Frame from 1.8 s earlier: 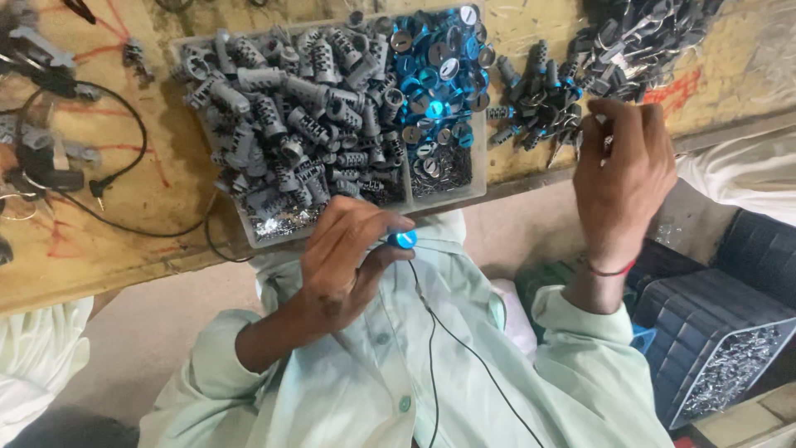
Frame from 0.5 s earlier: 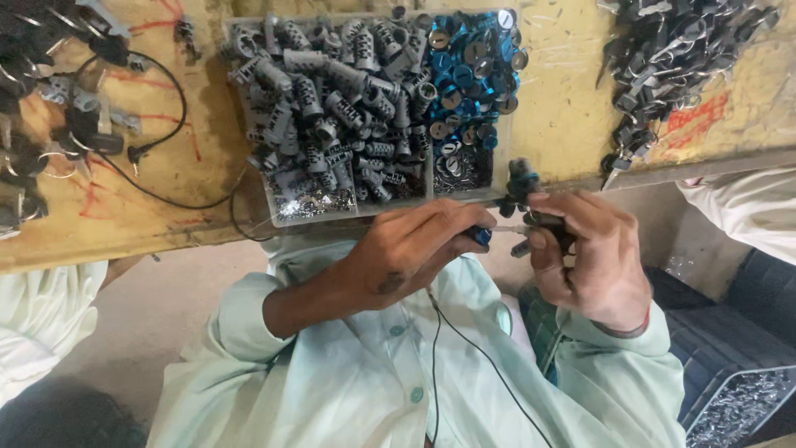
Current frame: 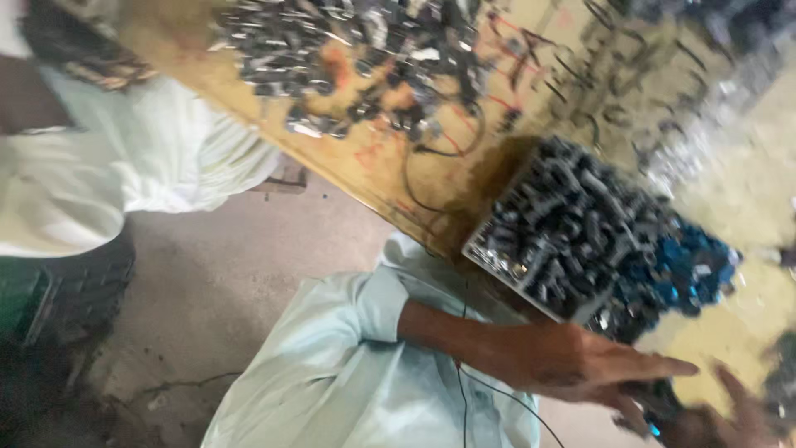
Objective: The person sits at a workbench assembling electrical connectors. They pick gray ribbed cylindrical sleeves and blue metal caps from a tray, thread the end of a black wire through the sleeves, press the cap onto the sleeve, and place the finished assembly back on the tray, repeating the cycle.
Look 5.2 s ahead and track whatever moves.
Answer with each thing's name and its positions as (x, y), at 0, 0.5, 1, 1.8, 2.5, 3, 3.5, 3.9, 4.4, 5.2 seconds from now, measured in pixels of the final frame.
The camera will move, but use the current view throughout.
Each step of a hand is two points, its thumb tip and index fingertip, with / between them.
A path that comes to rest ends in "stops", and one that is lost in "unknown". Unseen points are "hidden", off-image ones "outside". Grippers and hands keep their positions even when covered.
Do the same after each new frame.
bunch of black keys with lock cylinders: (672, 417) (733, 372) stops
left hand: (625, 422)/(676, 364) (503, 261)/(518, 248) (499, 264)/(494, 258) (477, 279)/(504, 263) (556, 323)/(572, 303) (541, 337)/(547, 328) (546, 336)/(550, 330) (559, 338)/(565, 337) (542, 351)/(551, 345) (543, 343)/(545, 345)
right hand: (678, 368)/(703, 327) (601, 311)/(610, 302) (592, 313)/(585, 296) (588, 313)/(586, 306) (565, 336)/(575, 328) (606, 345)/(620, 343) (619, 348)/(623, 343) (553, 362)/(568, 359) (539, 361)/(569, 357) (568, 353)/(580, 339)

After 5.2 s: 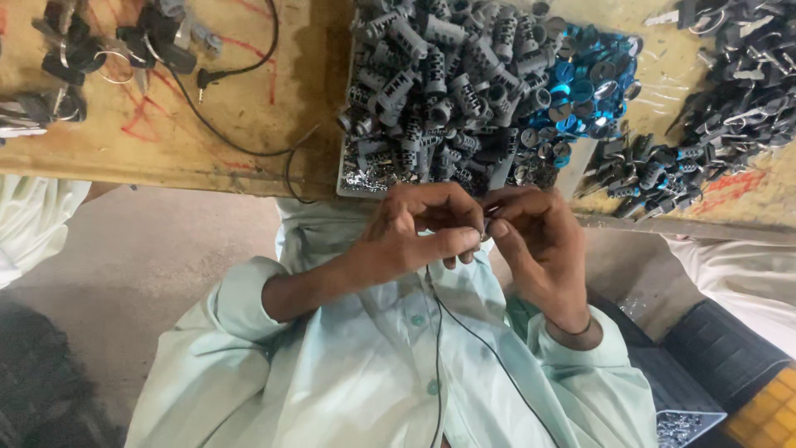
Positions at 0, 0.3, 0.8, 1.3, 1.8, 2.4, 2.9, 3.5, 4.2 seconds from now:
gray ribbed cylinder: (489, 224) (492, 229) (480, 226) (487, 221) (485, 253) (485, 252) (493, 235) (491, 258) (490, 244)
blue metal cap: hidden hidden hidden hidden hidden (558, 178) (499, 236) (500, 259) (501, 245)
left hand: (469, 240)/(473, 238) (472, 239)/(464, 232) (467, 230)/(457, 227) (480, 240)/(481, 217) (483, 264)/(496, 250) (484, 264)/(493, 249) (475, 253)/(478, 246) (488, 267)/(507, 241) (490, 258)/(512, 233)
right hand: (498, 228)/(504, 209) (493, 223)/(498, 206) (498, 233)/(486, 219) (488, 227)/(496, 215) (517, 182)/(530, 169) (560, 176)/(564, 172) (515, 248)/(507, 230) (534, 248)/(533, 226) (626, 192)/(645, 177)

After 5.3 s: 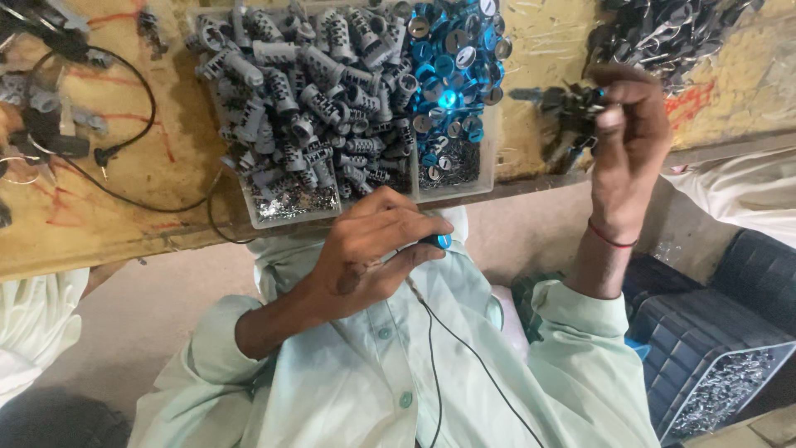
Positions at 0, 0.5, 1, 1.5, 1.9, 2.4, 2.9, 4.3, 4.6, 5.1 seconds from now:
bunch of black keys with lock cylinders: (580, 119) (561, 210) (554, 200) (635, 178) (575, 116) stops
gray ribbed cylinder: (432, 240) (483, 246) (479, 233) hidden hidden hidden hidden hidden hidden hidden
blue metal cap: (443, 241) (493, 246) hidden hidden hidden hidden hidden hidden hidden hidden
left hand: (439, 259)/(446, 229) (467, 252)/(491, 230) (458, 251)/(474, 220) (423, 225)/(416, 167) (296, 240)/(299, 199) (300, 220)/(292, 215) (307, 223)/(310, 205) (417, 225)/(426, 218) (405, 238)/(412, 233) (409, 225)/(409, 216)
right hand: (615, 109)/(613, 115) (524, 224)/(535, 217) (518, 207)/(532, 175) (742, 137)/outside (438, 196)/(438, 192) (413, 205)/(413, 196) (434, 200)/(422, 185) (427, 215)/(444, 187) (415, 218)/(415, 194) (481, 173)/(485, 161)

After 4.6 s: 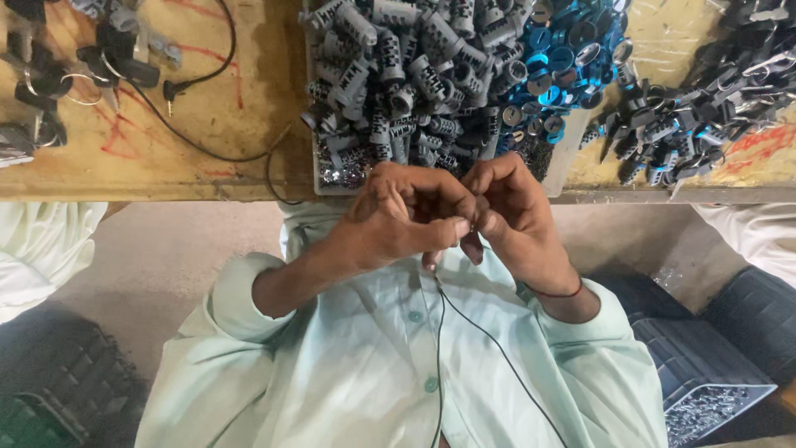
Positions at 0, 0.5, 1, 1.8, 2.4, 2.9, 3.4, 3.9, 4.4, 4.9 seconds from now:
gray ribbed cylinder: hidden hidden hidden hidden hidden (475, 155) (477, 210) (478, 206) (475, 233) (471, 227)
left hand: (463, 230)/(467, 225) (464, 217)/(466, 207) (472, 226)/(471, 215) (476, 219)/(480, 210) (458, 251)/(457, 240) (453, 247)/(454, 239) (463, 222)/(454, 216) (470, 228)/(460, 196) (476, 243)/(480, 225) (472, 237)/(476, 221)
right hand: (478, 212)/(476, 186) (540, 174)/(549, 163) (555, 179)/(566, 179) (496, 226)/(505, 215) (469, 245)/(482, 238) (475, 172)/(491, 149) (490, 203)/(485, 194) (482, 205)/(484, 186) (527, 171)/(531, 159) (532, 168)/(539, 158)

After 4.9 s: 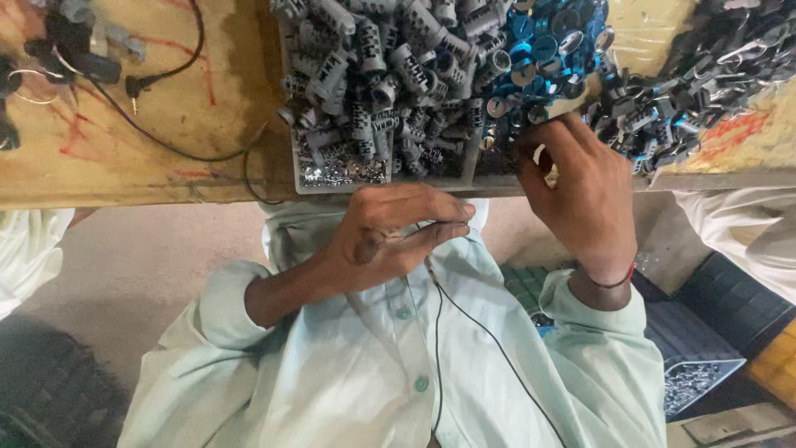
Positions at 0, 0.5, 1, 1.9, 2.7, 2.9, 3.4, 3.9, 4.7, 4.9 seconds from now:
bunch of black keys with lock cylinders: (644, 121) (644, 121) (644, 121) (644, 121) (689, 205) (596, 211) (552, 214) (645, 125) stops
gray ribbed cylinder: (458, 221) (458, 223) (465, 229) (475, 228) (484, 229) (507, 231) (524, 228) hidden hidden hidden
blue metal cap: hidden hidden (538, 148) (479, 228) (496, 234) (516, 232) hidden hidden hidden hidden
left hand: (460, 232)/(463, 216) (460, 234)/(463, 218) (465, 240)/(469, 225) (460, 247)/(482, 226) (487, 247)/(503, 219) (494, 240)/(522, 214) (527, 261)/(545, 192) (368, 146)/(362, 147) (402, 166)/(393, 150) (416, 168)/(415, 150)
right hand: (517, 160)/(523, 149) (521, 162)/(521, 152) (551, 153)/(548, 135) (470, 234)/(477, 209) (721, 203)/(715, 189) (561, 236)/(585, 216) (562, 236)/(564, 181) (498, 127)/(504, 113) (483, 149)/(482, 130) (482, 145)/(475, 126)

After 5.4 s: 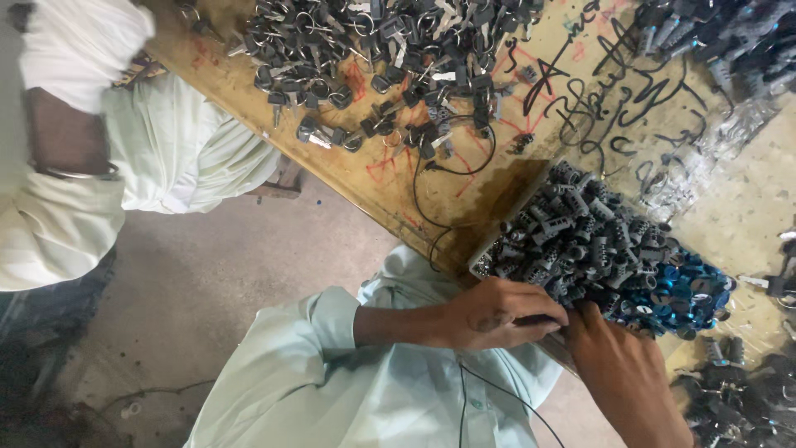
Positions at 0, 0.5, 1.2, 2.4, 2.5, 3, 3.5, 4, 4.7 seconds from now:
left hand: (549, 336)/(561, 322) (575, 334)/(589, 330) (549, 344)/(580, 331) (543, 361)/(549, 354) (549, 365)/(553, 358) (560, 359)/(562, 353) (560, 363)/(563, 360) (537, 371)/(533, 373) (532, 368)/(531, 361)
right hand: (588, 342)/(578, 322) (593, 338)/(581, 332) (564, 359)/(569, 352) (600, 372)/(615, 371) (605, 366)/(617, 367) (607, 372)/(616, 371) (571, 385)/(565, 379) (544, 370)/(568, 355) (532, 317)/(555, 304)

